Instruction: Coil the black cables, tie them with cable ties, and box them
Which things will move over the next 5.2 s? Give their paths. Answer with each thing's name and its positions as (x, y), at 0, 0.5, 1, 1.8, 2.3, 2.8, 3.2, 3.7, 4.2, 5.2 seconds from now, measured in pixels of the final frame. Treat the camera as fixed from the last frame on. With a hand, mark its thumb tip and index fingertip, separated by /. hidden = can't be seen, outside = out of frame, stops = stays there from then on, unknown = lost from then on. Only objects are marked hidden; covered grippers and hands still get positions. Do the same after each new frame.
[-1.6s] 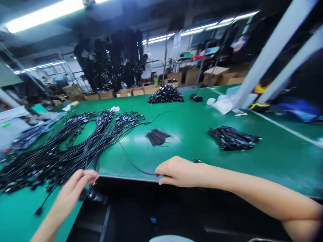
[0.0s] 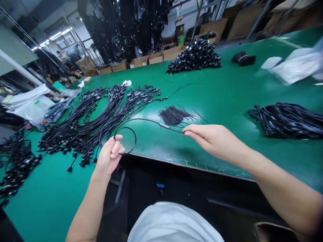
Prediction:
black power cable: (132, 129) (144, 141) (157, 140) (166, 156) (169, 159) (174, 162) (163, 143) (158, 147) (170, 148) (172, 149)
thin black cable tie: (200, 116) (200, 116) (200, 116) (200, 116) (200, 116) (200, 116) (202, 117) (161, 154) hidden hidden
left hand: (117, 137)/(123, 138) (143, 148)/(149, 145) (151, 145)/(156, 149) (165, 160)/(167, 153) (167, 157)/(171, 167) (178, 157)/(180, 166) (163, 144)/(164, 152) (158, 148)/(162, 146) (163, 161)/(163, 163) (174, 157)/(174, 161)
right hand: (184, 135)/(180, 138) (163, 162)/(167, 169) (167, 135)/(167, 146) (174, 137)/(162, 139) (166, 132)/(166, 139) (171, 131)/(169, 139) (206, 118)/(208, 119) (166, 149)/(164, 151) unknown

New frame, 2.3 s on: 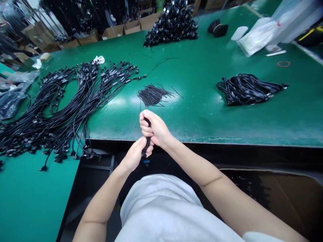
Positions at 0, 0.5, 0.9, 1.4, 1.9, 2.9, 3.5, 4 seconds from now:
black power cable: (147, 138) (152, 140) (141, 124) (137, 129) (149, 128) (151, 129) (150, 116) (160, 113)
thin black cable tie: (177, 92) (177, 92) (178, 94) (140, 135) hidden hidden hidden hidden
left hand: (146, 137)/(151, 146) (156, 135)/(159, 143) (142, 126)/(143, 133) (137, 130)/(142, 128) (143, 141)/(143, 144) (152, 136)/(153, 140) (146, 130)/(148, 131) (154, 129)/(162, 132)
right hand: (142, 112)/(143, 120) (147, 111)/(146, 119) (182, 94)/(183, 95) (145, 129)/(144, 132) unknown

